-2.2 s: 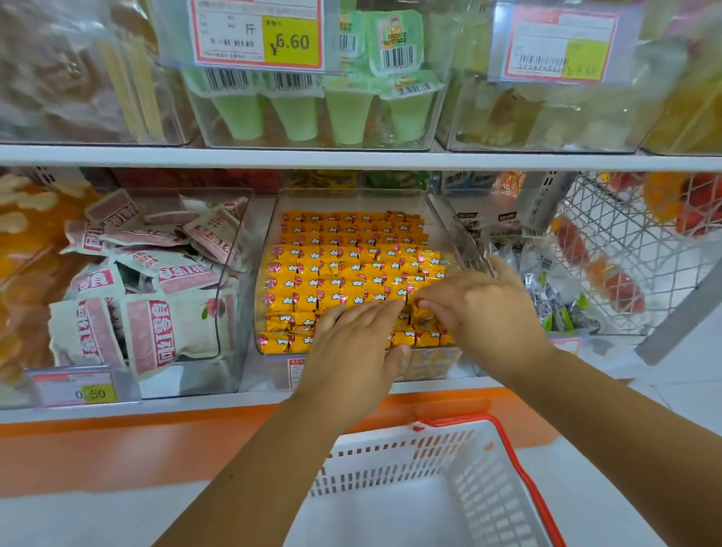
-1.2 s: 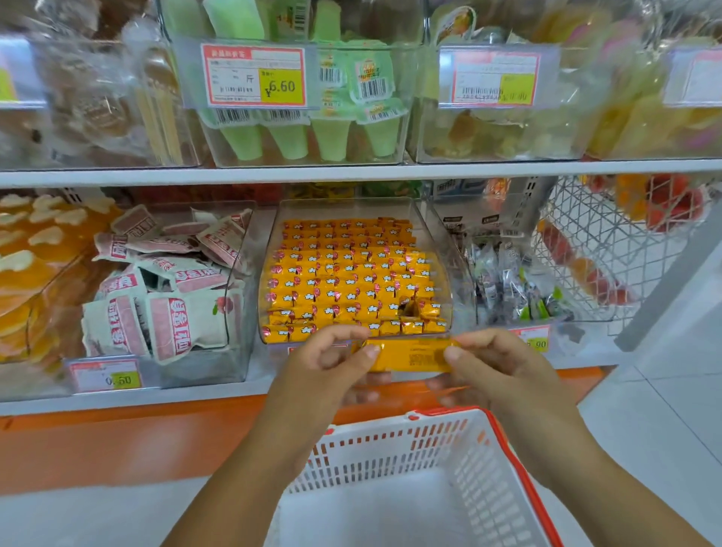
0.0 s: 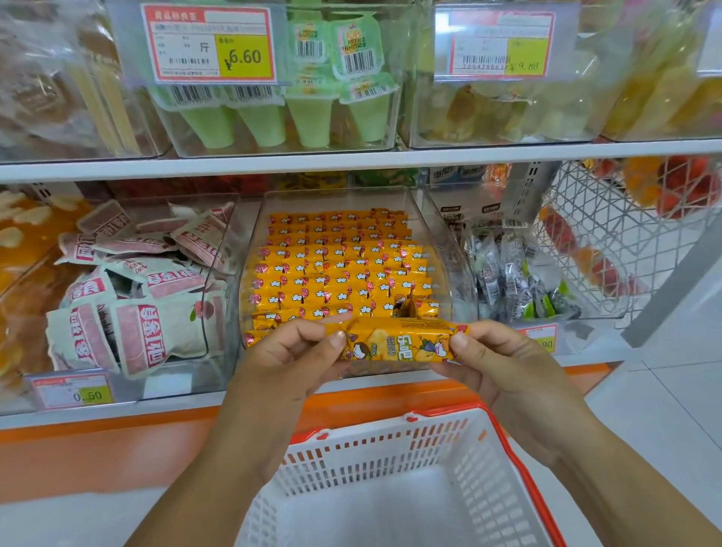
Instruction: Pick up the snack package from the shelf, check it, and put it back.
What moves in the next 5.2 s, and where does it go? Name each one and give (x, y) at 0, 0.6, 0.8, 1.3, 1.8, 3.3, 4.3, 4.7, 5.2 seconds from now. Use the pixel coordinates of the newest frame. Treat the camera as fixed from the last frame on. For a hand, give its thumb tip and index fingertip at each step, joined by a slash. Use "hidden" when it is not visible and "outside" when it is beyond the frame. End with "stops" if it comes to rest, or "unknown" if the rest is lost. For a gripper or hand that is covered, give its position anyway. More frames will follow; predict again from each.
orange wrapped snack bar: (397, 342) (400, 334) (397, 337) (390, 332) (394, 337) (398, 340) (405, 307) hidden hidden
orange wrapped snack bar: hidden hidden hidden hidden hidden hidden hidden (382, 304) (402, 291)
left hand: (343, 342)/(348, 349) (357, 350)/(351, 310) (340, 342)/(346, 316) (327, 344)/(339, 318) (337, 332)/(338, 335) (350, 336)/(346, 351) (369, 336)/(361, 311) (366, 346)/(358, 314) (363, 314)/(359, 275)
right hand: (463, 346)/(446, 344) (446, 344)/(441, 324) (451, 348)/(441, 323) (449, 354)/(429, 323) (459, 338)/(447, 347) (449, 334)/(447, 340) (397, 306)/(389, 300) (369, 306)/(374, 303) (461, 280)/(449, 280)

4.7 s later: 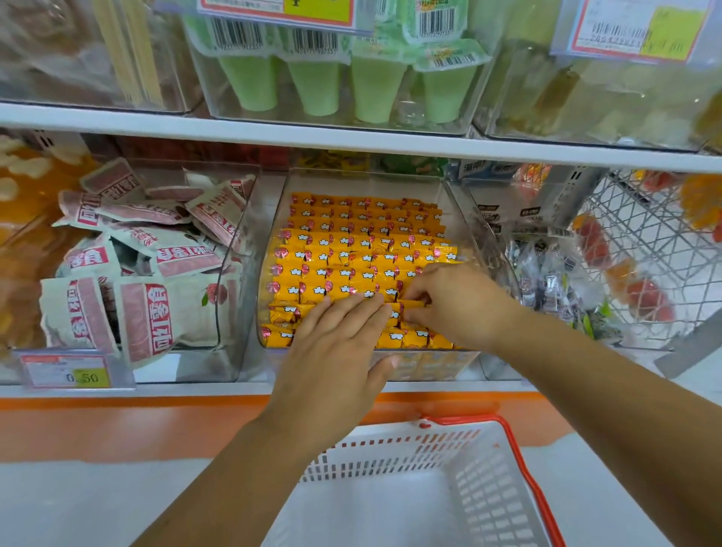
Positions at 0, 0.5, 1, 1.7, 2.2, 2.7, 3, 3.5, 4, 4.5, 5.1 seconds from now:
orange wrapped snack bar: (412, 307) (465, 309) (442, 375) (442, 345) (449, 358) (446, 359) (448, 352) (434, 358) (440, 356) (433, 347) (461, 284)
left hand: (395, 354)/(385, 315) (406, 326)/(400, 277) (391, 378)/(393, 353) (379, 364)/(395, 321) (378, 341)/(387, 334) (379, 361)/(394, 340) (375, 368)/(391, 326) (362, 339)/(360, 358) (379, 366)/(380, 325) (379, 369)/(380, 328) (385, 341)/(379, 315)
right hand: (398, 308)/(402, 305) (537, 304)/(534, 306) (510, 398)/(508, 379) (513, 374)/(483, 333) (528, 372)/(519, 352) (521, 389)/(498, 350) (519, 367)/(489, 340) (518, 378)/(501, 372) (509, 388)/(490, 351) (507, 386)/(479, 331) (487, 284)/(484, 265)

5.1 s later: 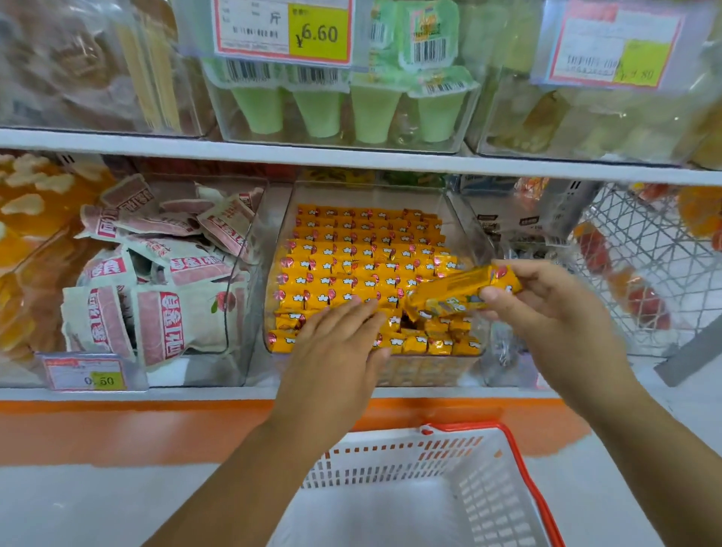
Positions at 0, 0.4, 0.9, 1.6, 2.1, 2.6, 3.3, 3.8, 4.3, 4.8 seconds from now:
orange wrapped snack bar: (457, 292) (413, 316) hidden hidden hidden hidden hidden hidden hidden hidden
orange wrapped snack bar: hidden hidden (391, 300) (433, 375) (420, 398) (414, 383) (408, 373) stops
left hand: (386, 347)/(380, 322) (376, 350)/(380, 330) (378, 354)/(383, 310) (389, 389)/(382, 362) (351, 402)/(370, 366) (345, 378)/(369, 364) (347, 359)/(354, 339) (332, 362)/(354, 345) (341, 370)/(347, 378) (346, 361)/(356, 348)
right hand: (482, 292)/(479, 274) (402, 318)/(399, 310) (391, 278)/(395, 284) (500, 374)/(491, 366) (494, 408)/(462, 375) (484, 402)/(469, 382) (483, 412)/(461, 371) (481, 398)/(467, 377) (476, 394)/(474, 385) (475, 376)/(465, 372)

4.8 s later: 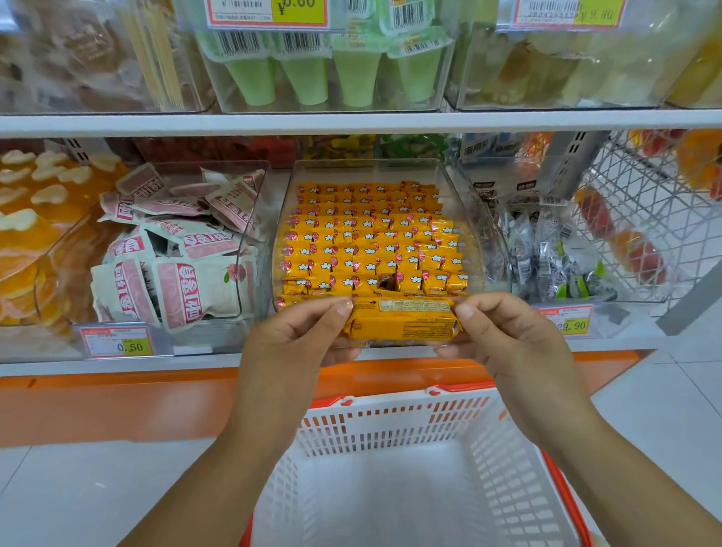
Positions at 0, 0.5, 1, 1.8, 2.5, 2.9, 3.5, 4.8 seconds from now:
orange wrapped snack bar: (403, 319) (402, 314) (414, 310) (395, 248) hidden hidden hidden hidden
orange wrapped snack bar: hidden hidden hidden hidden (363, 270) (400, 290) (394, 316) (398, 307)
left hand: (346, 310)/(354, 296) (344, 313)/(358, 297) (367, 315)/(378, 310) (352, 305)/(345, 289) (355, 308)/(348, 259) (367, 309)/(371, 280) (337, 316)/(354, 292) (344, 316)/(343, 288)
right hand: (459, 308)/(454, 312) (464, 323)/(445, 305) (458, 309)/(455, 309) (400, 236)/(392, 217) (357, 242)/(360, 247) (461, 280)/(445, 271) (455, 322)/(438, 300) (440, 321)/(437, 296)

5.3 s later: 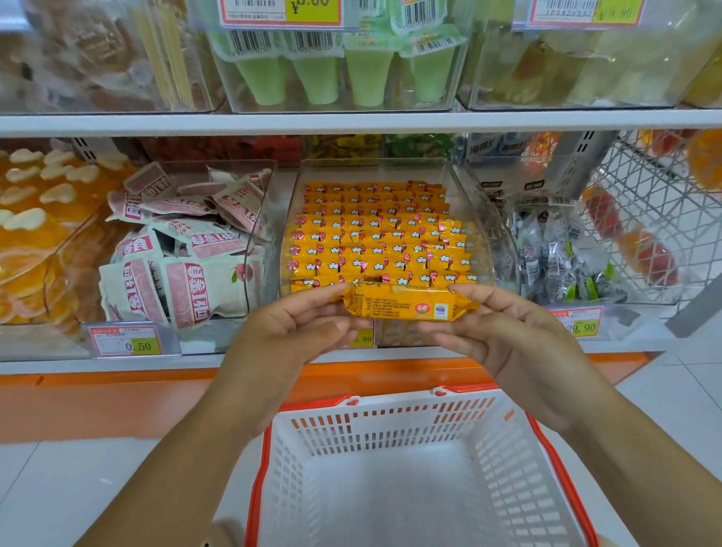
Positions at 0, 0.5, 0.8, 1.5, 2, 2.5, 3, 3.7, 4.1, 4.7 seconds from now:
orange wrapped snack bar: (406, 303) (402, 309) (404, 310) (402, 302) (408, 313) (401, 238) (373, 278) hidden hidden hidden
orange wrapped snack bar: hidden hidden hidden hidden hidden hidden hidden (346, 249) (406, 300) (419, 305)
left hand: (343, 323)/(351, 284) (341, 307)/(346, 314) (348, 304)/(354, 292) (349, 325)/(354, 289) (350, 309)/(349, 332) (361, 303)/(349, 256) (349, 316)/(343, 267) (347, 306)/(334, 251) (360, 302)/(367, 295) (360, 300)/(374, 278)
right hand: (462, 319)/(442, 290) (465, 310)/(463, 313) (461, 301)/(450, 296) (463, 325)/(438, 287) (466, 305)/(461, 316) (412, 232)/(421, 219) (364, 279)/(365, 270) (363, 225)/(358, 229) (466, 286)/(451, 283) (475, 312)/(455, 296)

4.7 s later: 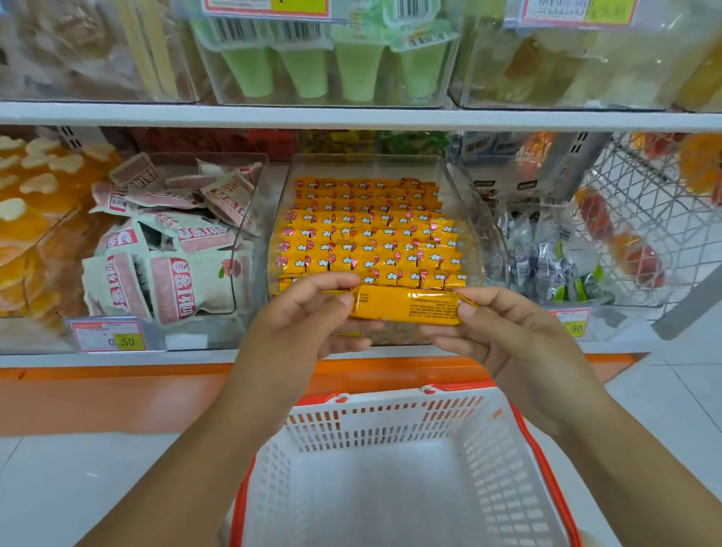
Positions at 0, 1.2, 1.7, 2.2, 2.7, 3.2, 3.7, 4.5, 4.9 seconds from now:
orange wrapped snack bar: (406, 305) (390, 304) (391, 303) (391, 309) (392, 307) (390, 309) (394, 307) (354, 233) (339, 273)
left hand: (347, 298)/(361, 277) (347, 310)/(342, 284) (331, 311)/(345, 282) (332, 302)/(330, 316) (343, 304)/(345, 285) (330, 307)/(345, 291) (339, 315)/(343, 318) (312, 331)/(300, 291) (313, 333)/(303, 292)
right hand: (462, 313)/(443, 296) (439, 331)/(438, 301) (453, 329)/(433, 295) (448, 313)/(455, 320) (446, 306)/(438, 297) (445, 316)/(433, 297) (453, 305)/(455, 307) (363, 233)/(373, 215) (334, 281)/(334, 269)

